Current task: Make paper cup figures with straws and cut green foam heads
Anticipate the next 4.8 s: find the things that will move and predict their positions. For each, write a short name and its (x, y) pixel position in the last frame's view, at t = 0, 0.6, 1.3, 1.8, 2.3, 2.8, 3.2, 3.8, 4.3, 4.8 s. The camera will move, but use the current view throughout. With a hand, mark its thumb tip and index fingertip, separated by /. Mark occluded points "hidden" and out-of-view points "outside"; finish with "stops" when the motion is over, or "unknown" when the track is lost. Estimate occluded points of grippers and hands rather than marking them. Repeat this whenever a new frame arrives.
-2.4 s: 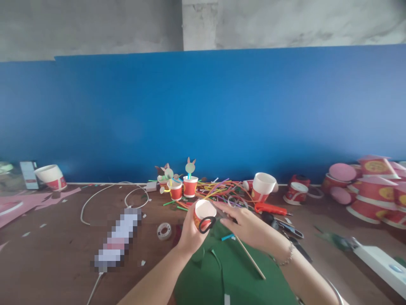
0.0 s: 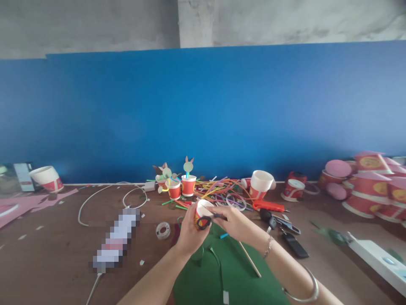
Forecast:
red paper cup with yellow emblem: (203, 213) (205, 216) (204, 216) (204, 216) (204, 217) (207, 218) (206, 217) (204, 214) (192, 208) (194, 208)
black-handled scissors: (209, 220) (210, 228) (210, 228) (211, 218) (211, 225) (216, 227) (213, 219) (210, 227) (216, 224) (218, 234)
left hand: (208, 222)/(201, 202) (209, 226)/(204, 203) (208, 224)/(203, 203) (207, 223)/(202, 202) (206, 224)/(202, 203) (208, 225)/(207, 206) (205, 221)/(206, 204) (203, 220)/(203, 203) (197, 212)/(185, 199) (200, 212)/(186, 203)
right hand: (215, 219)/(202, 208) (221, 220)/(207, 211) (221, 221)/(208, 214) (218, 222)/(205, 212) (218, 221)/(206, 214) (221, 221)/(206, 213) (217, 225)/(205, 222) (215, 225)/(202, 217) (225, 218)/(215, 200) (226, 228)/(216, 212)

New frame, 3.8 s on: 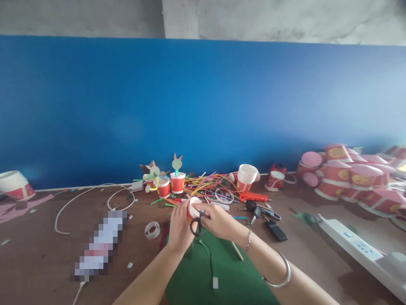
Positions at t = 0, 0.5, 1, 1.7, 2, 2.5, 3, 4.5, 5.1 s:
red paper cup with yellow emblem: (193, 209) (182, 205) (183, 205) (186, 206) (186, 206) (199, 214) (203, 222) (203, 220) (203, 203)
black-handled scissors: (199, 222) (205, 219) (208, 228) (206, 229) (205, 229) (209, 233) stops
left hand: (192, 216)/(192, 199) (187, 208)/(175, 196) (190, 208)/(176, 200) (192, 212)/(179, 200) (193, 212)/(179, 201) (197, 221)/(194, 205) (201, 229)/(202, 212) (201, 229)/(200, 209) (160, 184)/(157, 180)
right hand: (204, 220)/(191, 213) (214, 211)/(204, 195) (215, 221)/(206, 206) (215, 221)/(209, 213) (214, 220)/(206, 210) (213, 202)/(204, 198) (212, 212)/(205, 211) (208, 208)/(205, 209) (215, 196)/(213, 187)

